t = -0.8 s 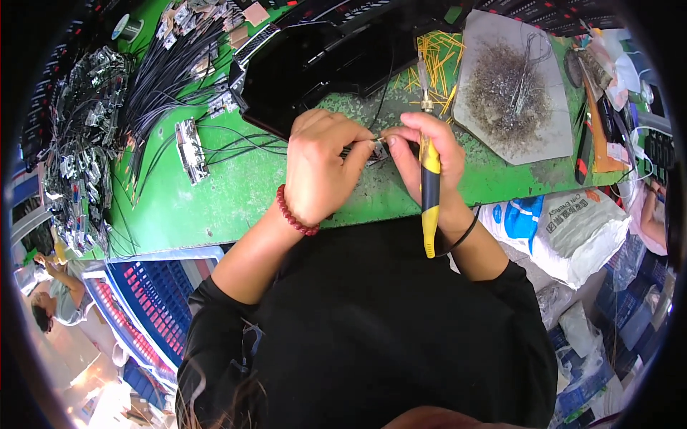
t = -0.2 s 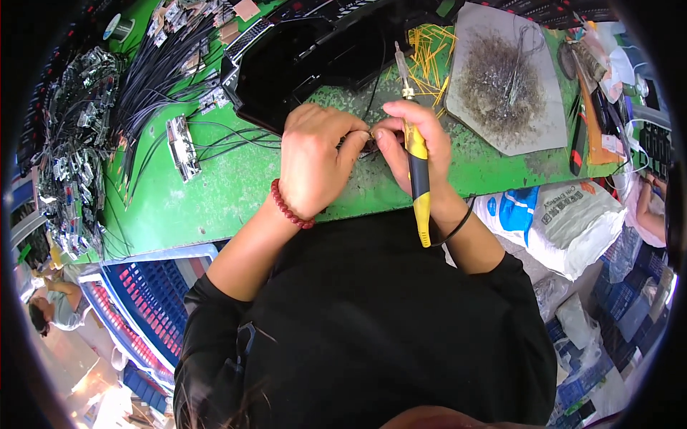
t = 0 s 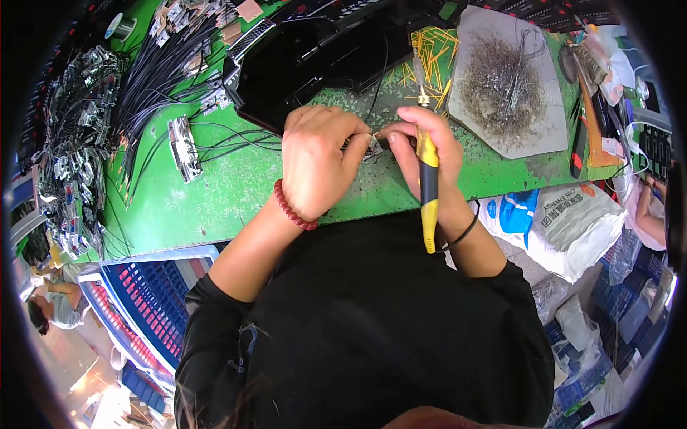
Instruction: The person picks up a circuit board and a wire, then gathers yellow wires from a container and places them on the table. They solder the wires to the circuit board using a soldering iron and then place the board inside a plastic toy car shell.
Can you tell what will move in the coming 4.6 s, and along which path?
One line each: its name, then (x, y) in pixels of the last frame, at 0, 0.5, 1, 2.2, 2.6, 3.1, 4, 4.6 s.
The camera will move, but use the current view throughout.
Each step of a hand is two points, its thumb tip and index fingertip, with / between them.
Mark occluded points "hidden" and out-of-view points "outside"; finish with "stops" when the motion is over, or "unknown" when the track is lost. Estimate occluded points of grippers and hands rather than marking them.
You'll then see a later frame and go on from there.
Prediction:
yellow and black soldering iron: (427, 159) (411, 150) (398, 161) (398, 165) (447, 166) (485, 178) (556, 173) (485, 182)
right hand: (387, 134)/(399, 108) (381, 130)/(382, 107) (377, 156)/(369, 130) (380, 155)/(380, 128) (419, 136)/(417, 114) (460, 158)/(455, 124) (545, 149)/(547, 146) (467, 167)/(468, 156)

